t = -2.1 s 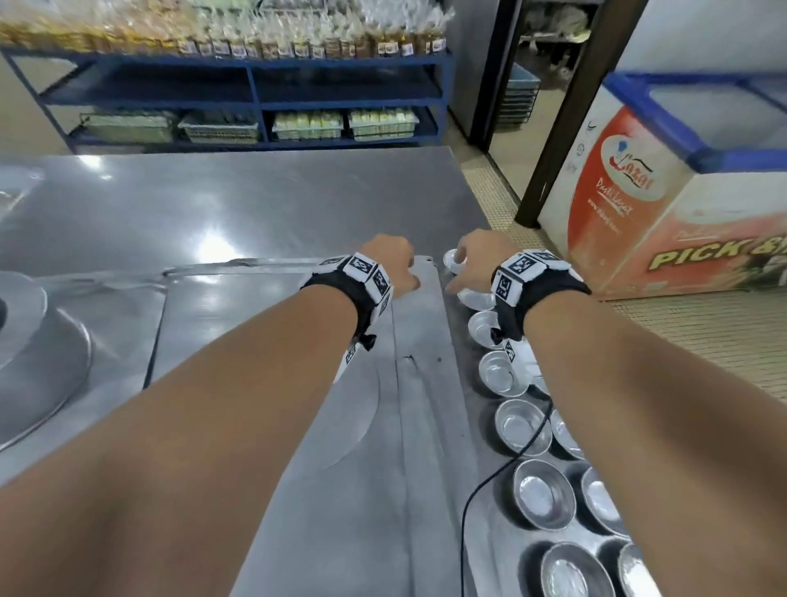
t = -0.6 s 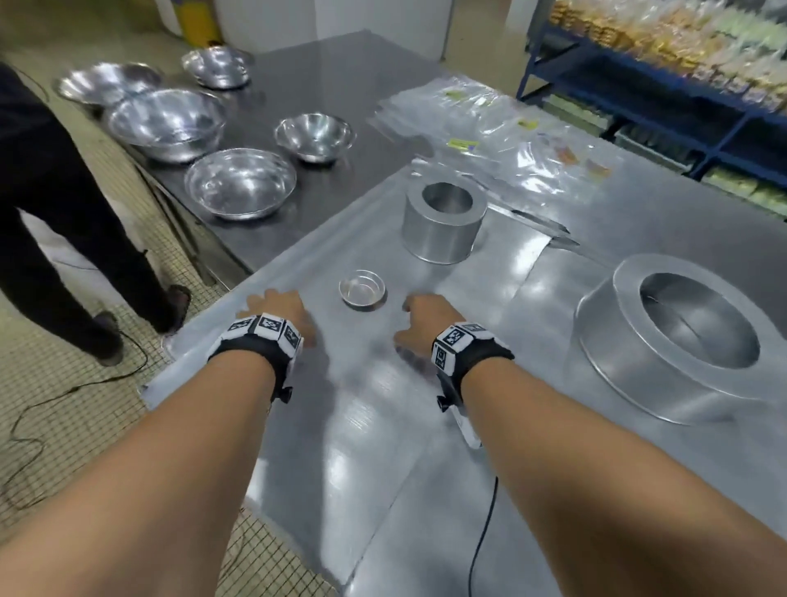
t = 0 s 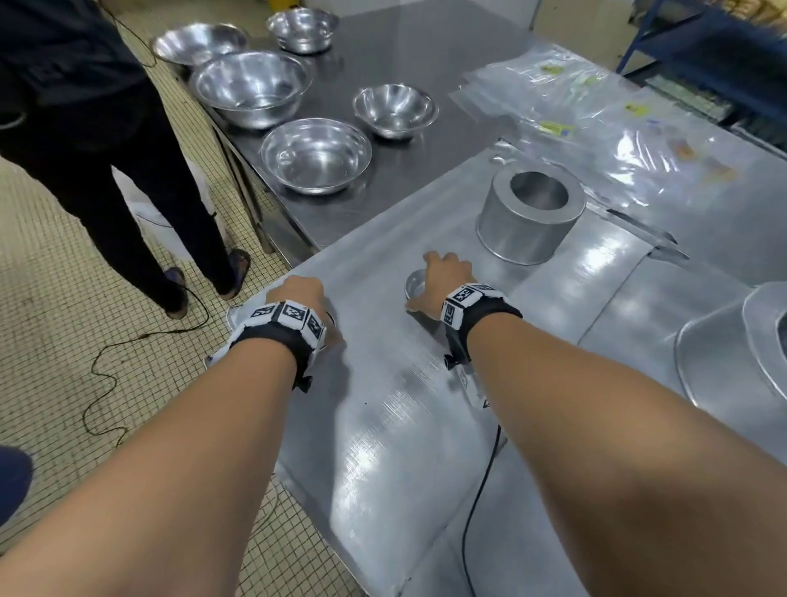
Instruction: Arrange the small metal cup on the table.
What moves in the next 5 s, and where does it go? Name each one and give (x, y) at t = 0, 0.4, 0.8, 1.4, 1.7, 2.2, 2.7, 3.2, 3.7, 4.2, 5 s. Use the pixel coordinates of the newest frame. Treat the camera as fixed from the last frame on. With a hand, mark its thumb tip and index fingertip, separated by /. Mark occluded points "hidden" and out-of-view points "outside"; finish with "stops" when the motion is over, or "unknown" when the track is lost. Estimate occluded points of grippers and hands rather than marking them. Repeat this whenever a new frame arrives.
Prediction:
small metal cup: (421, 286) (447, 318) (575, 405) outside outside outside outside outside outside outside outside
small metal cup: hidden hidden (469, 426) outside outside outside outside outside outside outside outside
left hand: (325, 336)/(314, 322) (357, 358)/(343, 338) (484, 436)/(458, 408) outside outside outside outside outside outside outside outside
right hand: (407, 305)/(430, 261) (430, 337)/(457, 292) (550, 427)/(576, 364) outside outside outside outside outside outside outside outside

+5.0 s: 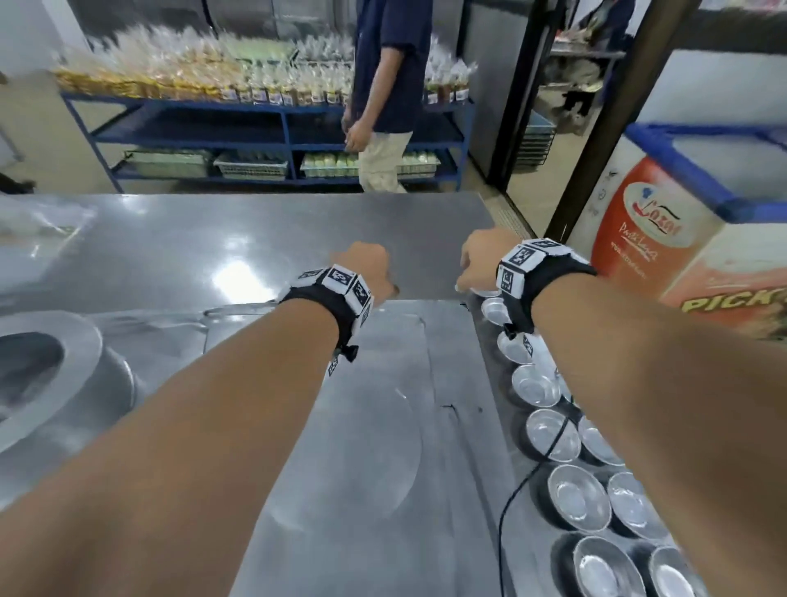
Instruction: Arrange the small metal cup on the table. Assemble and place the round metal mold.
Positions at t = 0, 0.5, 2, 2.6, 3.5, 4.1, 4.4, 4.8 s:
large round metal mold ring: (49, 388) (49, 388) (56, 425) (51, 479) outside outside outside outside
left hand: (396, 288)/(378, 283) (24, 377)/(30, 360) outside outside outside outside outside (182, 409)/(156, 413)
right hand: (459, 288)/(470, 279) (149, 374)/(175, 351) (49, 484)/(102, 405) (130, 518)/(162, 484) outside outside (129, 574)/(154, 535) (301, 485)/(342, 438)

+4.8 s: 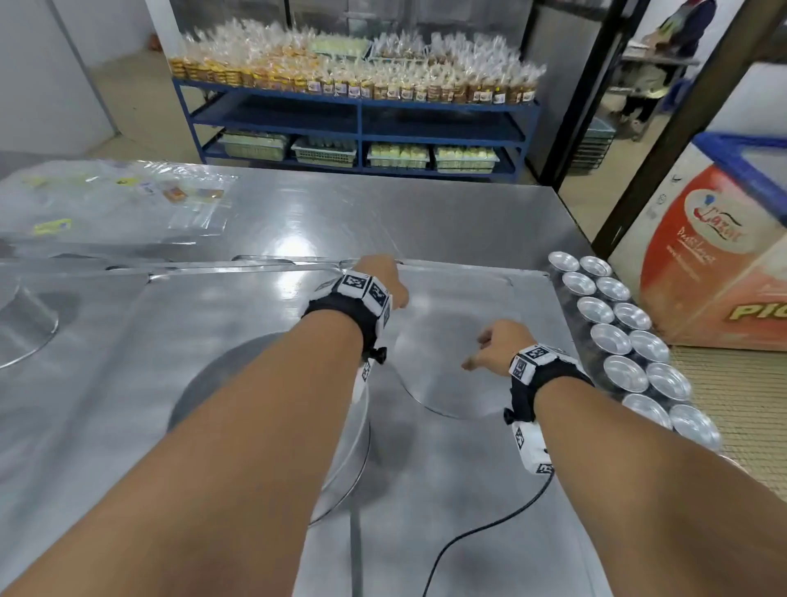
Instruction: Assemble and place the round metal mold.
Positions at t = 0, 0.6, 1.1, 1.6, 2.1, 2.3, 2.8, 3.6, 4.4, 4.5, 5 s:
large flat metal base disc: (457, 363) (457, 363) (466, 364) (471, 326) (382, 268) (301, 296) (268, 400) (273, 415) (273, 407) (275, 405) (276, 419)
left hand: (397, 301)/(387, 299) (429, 367)/(417, 336) (457, 355)/(416, 336) (438, 309)/(400, 279) (341, 241)/(300, 210) (264, 259)/(221, 227) (224, 364)/(197, 338) (230, 375)/(212, 353) (218, 347)/(209, 351) (218, 344)/(215, 346) (217, 371)/(209, 375)
right hand: (458, 368)/(477, 347) (476, 368)/(508, 334) (480, 364)/(507, 338) (495, 321)/(523, 294) (428, 255)/(464, 225) (358, 273)/(395, 243) (334, 355)/(350, 337) (344, 352)/(354, 359) (357, 347)/(353, 351) (353, 341)/(352, 349) (348, 367)/(354, 361)

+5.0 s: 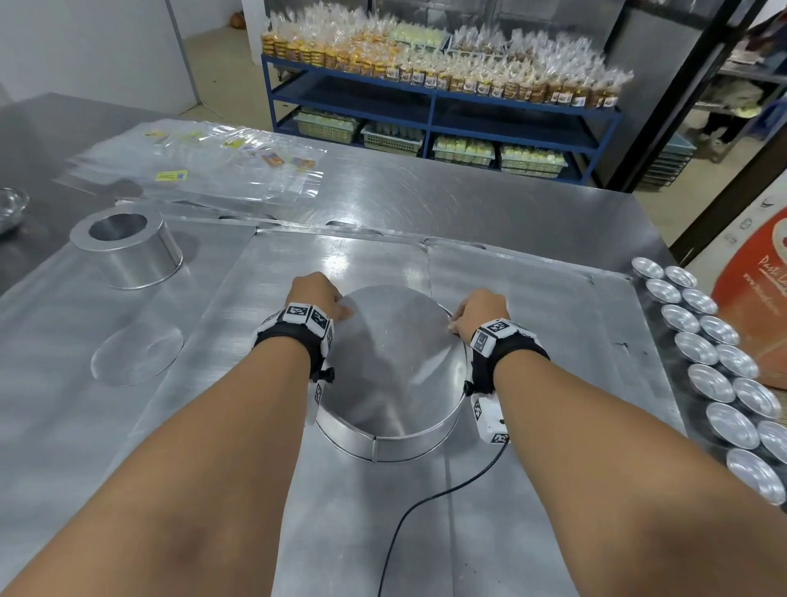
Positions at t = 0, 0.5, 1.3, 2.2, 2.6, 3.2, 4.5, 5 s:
large round metal mold ring: (389, 391) (389, 375) (495, 274) (602, 206) (593, 215) (586, 228) stops
large flat metal base disc: (392, 359) (385, 382) (502, 279) (612, 211) (604, 219) (600, 229) hidden hidden
left hand: (342, 311)/(338, 312) (322, 326)/(326, 310) (437, 299)/(440, 287) (574, 228)/(566, 219) (580, 228)/(565, 221) (571, 220)/(560, 224) (238, 203)/(237, 191) (95, 238)/(85, 234)
right hand: (452, 328)/(456, 323) (466, 338)/(463, 322) (550, 316)/(548, 314) (637, 248)/(636, 242) (630, 245)/(630, 245) (637, 226)/(634, 236) (297, 198)/(311, 203) (152, 227)/(166, 233)

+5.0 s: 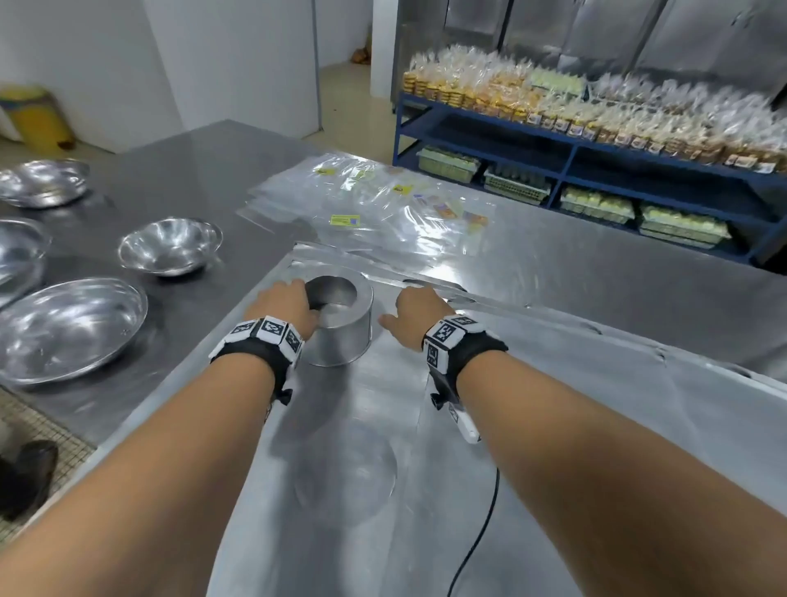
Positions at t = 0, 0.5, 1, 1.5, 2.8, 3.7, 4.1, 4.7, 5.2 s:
small round metal mold ring: (333, 316) (332, 312) (393, 309) (560, 447) outside outside stops
small flat metal base disc: (344, 473) (344, 473) (344, 473) (344, 473) (344, 473) (344, 473) (343, 467) (368, 437) (587, 480)
left hand: (318, 314)/(303, 304) (314, 308)/(294, 312) (365, 330)/(325, 304) (613, 468)/(511, 475) outside (324, 516)/(314, 441) (311, 466)/(300, 422) (345, 438)/(322, 402) (565, 470)/(565, 427)
right hand: (387, 313)/(409, 327) (347, 306)/(363, 325) (471, 277)/(454, 326) (673, 487)/(651, 481) outside (413, 504)/(435, 478) (344, 512)/(386, 451) (401, 439)/(417, 412) (646, 495)/(647, 450)

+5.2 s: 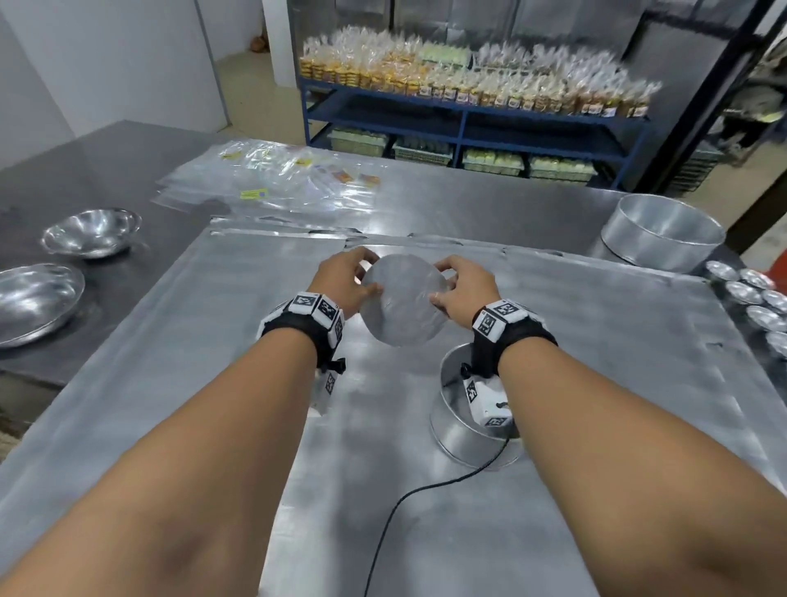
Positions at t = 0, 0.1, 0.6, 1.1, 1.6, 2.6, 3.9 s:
small round metal mold ring: (477, 406) (477, 406) (477, 406) (477, 406) (497, 411) (608, 293) (611, 212)
small flat metal base disc: (403, 299) (434, 307) (495, 383) (490, 404) (491, 414) (592, 302) (591, 226)
left hand: (381, 288)/(380, 266) (406, 285)/(411, 273) (460, 349)/(465, 344) (459, 372)/(471, 372) (451, 357)/(449, 360) (560, 324)/(551, 319) (577, 222)/(574, 220)
right hand: (433, 297)/(432, 273) (467, 306)/(464, 282) (534, 375)/(530, 361) (524, 397)/(518, 385) (536, 384)/(544, 381) (614, 328)/(613, 336) (608, 231)/(613, 237)

